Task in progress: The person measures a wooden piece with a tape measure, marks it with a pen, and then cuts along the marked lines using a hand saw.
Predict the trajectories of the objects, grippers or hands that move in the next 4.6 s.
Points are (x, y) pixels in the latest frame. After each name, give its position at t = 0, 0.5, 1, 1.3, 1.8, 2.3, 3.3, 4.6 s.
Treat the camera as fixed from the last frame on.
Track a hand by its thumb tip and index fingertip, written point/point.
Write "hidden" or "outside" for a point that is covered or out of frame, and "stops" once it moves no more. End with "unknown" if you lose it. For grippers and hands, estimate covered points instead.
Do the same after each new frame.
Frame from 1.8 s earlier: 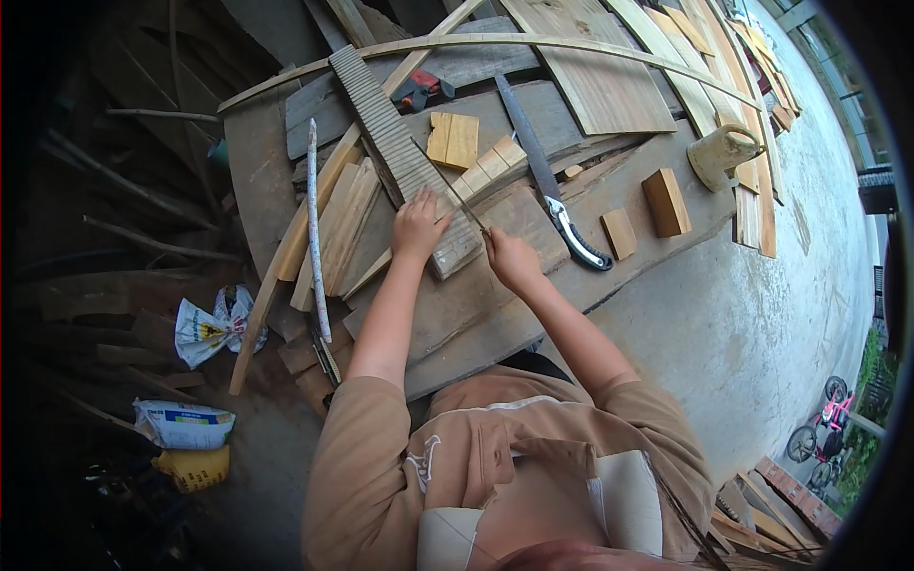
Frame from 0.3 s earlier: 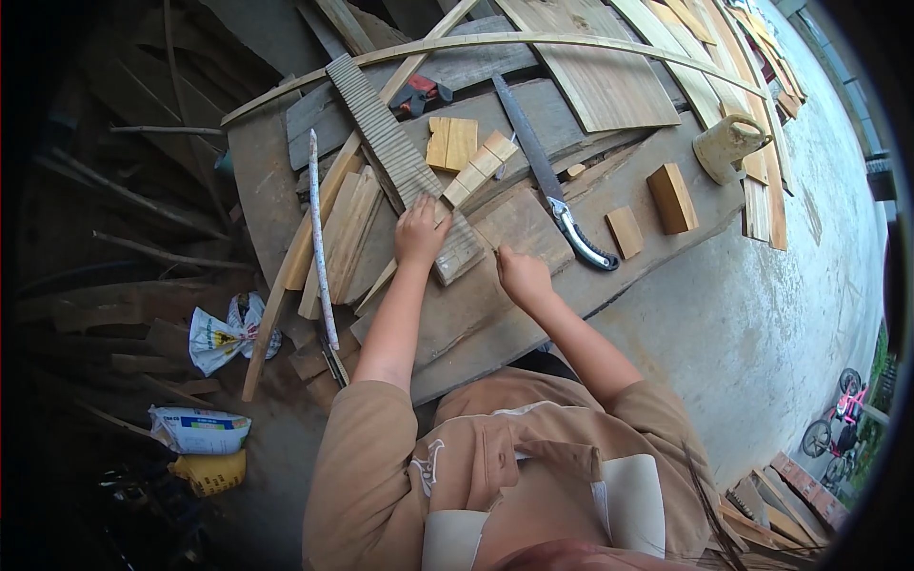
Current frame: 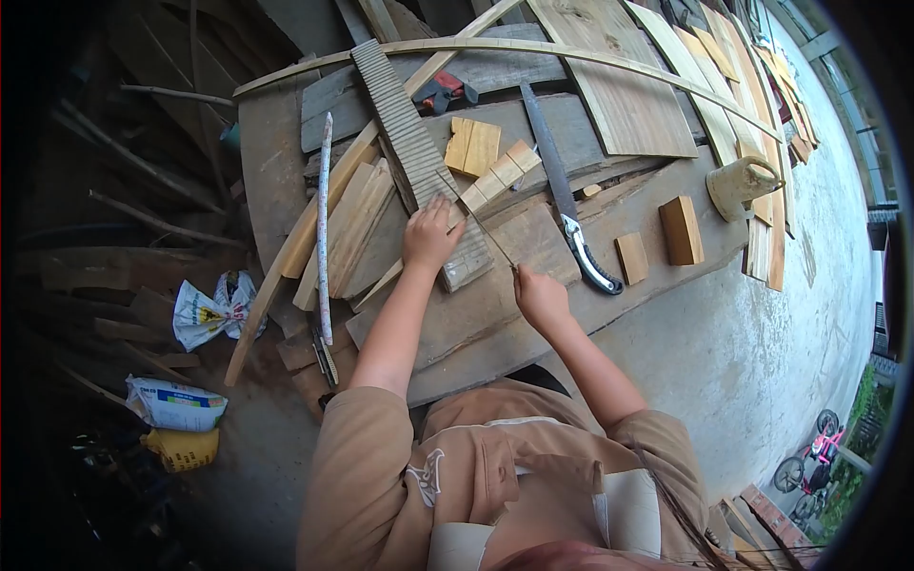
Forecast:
thin hand saw with wooden handle: (494, 243) (506, 263) (479, 223) (500, 251) (497, 249) (470, 209) (516, 269) (504, 250)
right hand: (517, 275)/(523, 279) (524, 294)/(532, 296) (505, 257)/(513, 260) (522, 281)/(529, 284) (519, 276)/(527, 280) (501, 243)/(507, 248) (534, 296)/(542, 299) (525, 279)/(531, 283)

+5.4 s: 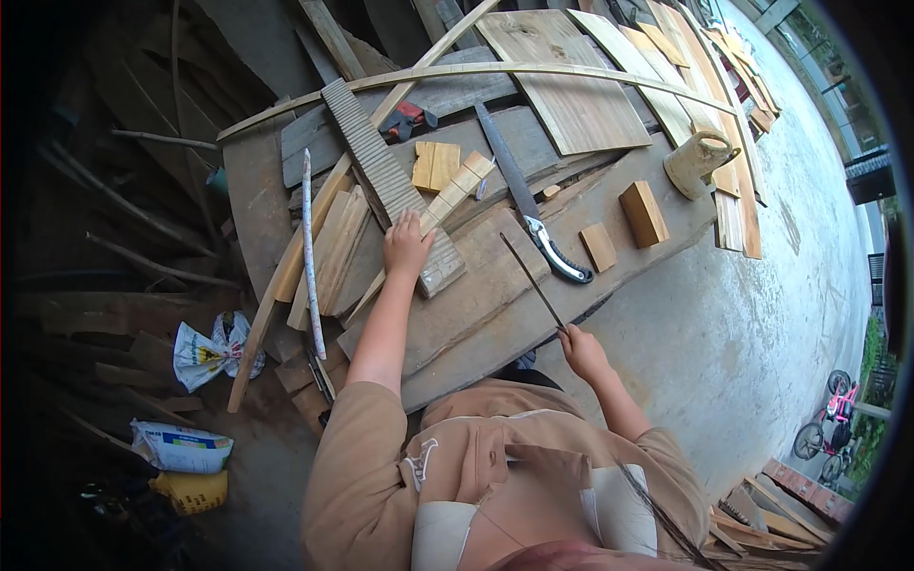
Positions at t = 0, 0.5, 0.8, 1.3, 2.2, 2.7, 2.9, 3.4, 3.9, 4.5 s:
thin hand saw with wooden handle: (544, 300) (575, 306) (579, 285) (579, 229) (556, 200) (560, 208) stops
tapered wooden piece with notches: (426, 223) (419, 250) (420, 258) (413, 249) (393, 268) (393, 268) (393, 268) (393, 268) (393, 268) (412, 249)
white measuring tape strip: (308, 253) (308, 253) (308, 253) (308, 253) (314, 255) (313, 252) (319, 243) (324, 228) (392, 274) (403, 288)
left hand: (432, 231)/(413, 213) (418, 268)/(400, 244) (405, 288)/(391, 282) (378, 296)/(368, 286) (308, 334)/(284, 321) (292, 330)/(296, 336) (320, 304)/(308, 310) (336, 224)/(336, 223) (401, 250)/(405, 225) (438, 271)/(411, 246)
right hand: (561, 336)/(568, 339) (592, 340)/(597, 344) (597, 316)/(603, 322) (587, 263)/(597, 271) (563, 235)/(571, 220) (574, 255)/(582, 240) (569, 261)/(575, 247) (578, 271)/(585, 257) (480, 245)/(484, 233) (481, 207)/(477, 218)

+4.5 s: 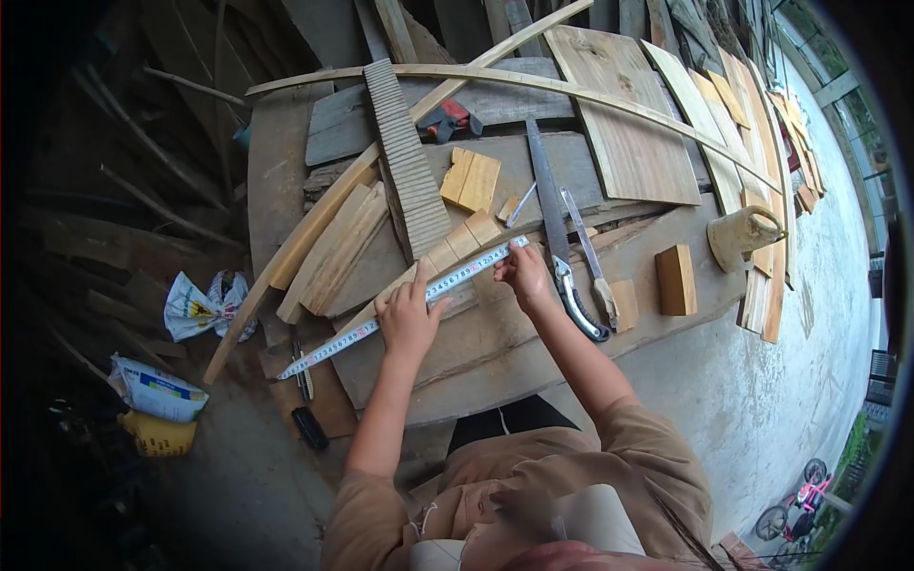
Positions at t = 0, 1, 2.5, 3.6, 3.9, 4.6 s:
left hand: (448, 302)/(424, 269) (420, 289)/(402, 275) (432, 262)/(411, 250) (467, 233)/(450, 218) (466, 231)/(450, 219) unknown
right hand: (511, 240)/(503, 250) (507, 220)/(502, 226) (505, 203)/(500, 212) stops

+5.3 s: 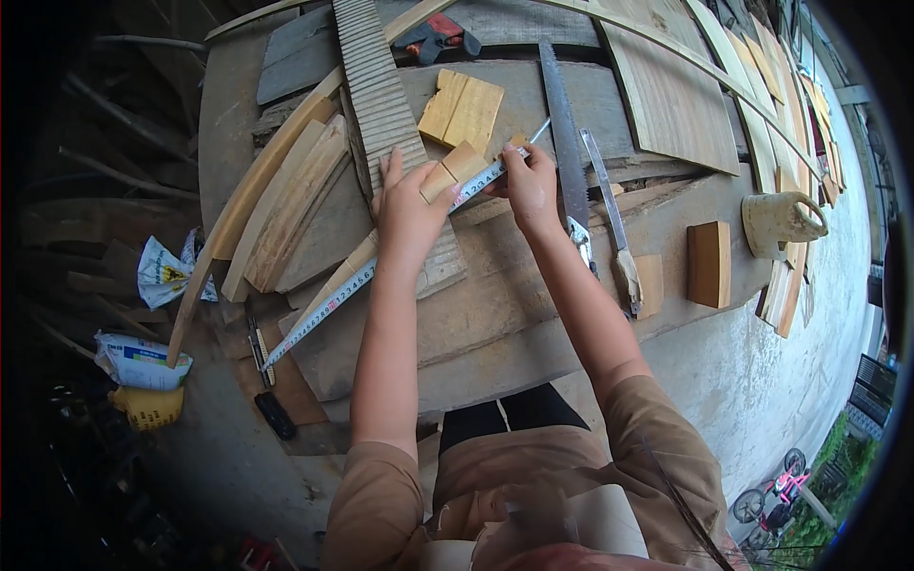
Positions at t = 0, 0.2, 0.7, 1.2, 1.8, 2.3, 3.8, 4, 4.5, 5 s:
thin hand saw with wooden handle: (615, 223) (615, 223) (617, 209) (632, 239) (621, 197) stops
blue ballpoint pen: (537, 134) (537, 134) (537, 134) (537, 134) (537, 134) (530, 149) (569, 155) (558, 138) (526, 116) (529, 154)
right hand: (506, 144)/(500, 152) (508, 142)/(501, 152) (613, 209)/(610, 208) (617, 279)/(624, 272) (585, 211)/(591, 196) (542, 148)/(535, 144) (651, 81)/(591, 92) (642, 82)/(561, 83) (611, 116)/(538, 97) (546, 106)/(560, 121)

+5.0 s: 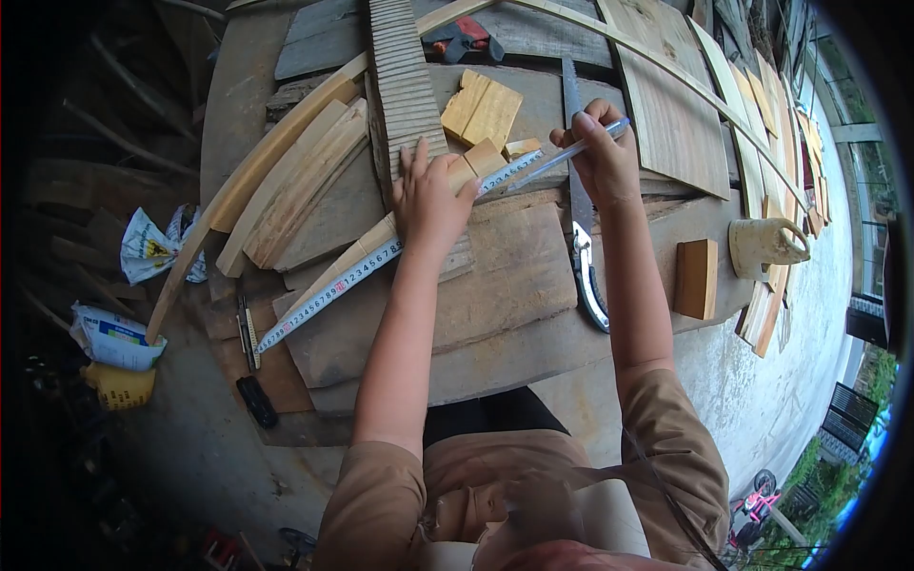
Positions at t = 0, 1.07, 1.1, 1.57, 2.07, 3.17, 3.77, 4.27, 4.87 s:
blue ballpoint pen: (568, 153) (556, 151) (555, 147) (549, 145) (550, 124) (536, 119) (582, 120) (651, 235) (627, 252)
right hand: (579, 115)/(588, 129) (528, 165)/(527, 145) (535, 157)/(530, 139) (509, 135)/(514, 126) (503, 123)/(518, 147) (496, 122)/(511, 144) (539, 102)/(544, 128) (628, 206)/(631, 204) (632, 220)/(632, 207)

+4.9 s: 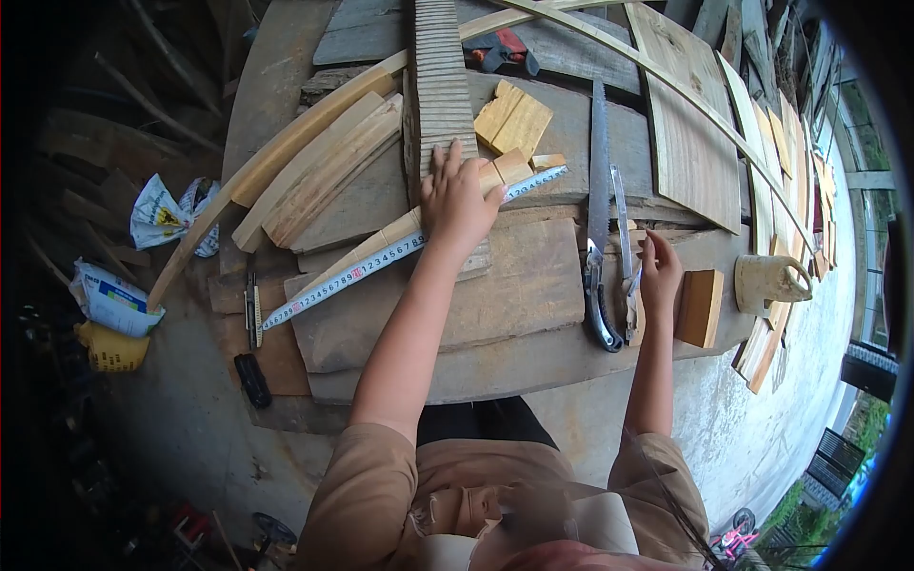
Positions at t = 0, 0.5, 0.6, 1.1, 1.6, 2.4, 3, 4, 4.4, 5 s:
white measuring tape strip: (408, 246) (410, 241) (410, 241) (390, 251) stops
left hand: (500, 190)/(480, 164) (505, 192)/(481, 165) (503, 191)/(471, 162) (473, 208)/(422, 172) (471, 208)/(424, 175) (471, 208)/(440, 178) unknown
right hand: (646, 243)/(647, 230) (547, 168)/(532, 171) (545, 175)/(533, 171) (521, 189)/(520, 178) (520, 187)/(524, 171) (523, 185)/(540, 170) (514, 187)/(533, 159) (512, 186)/(527, 154) stops

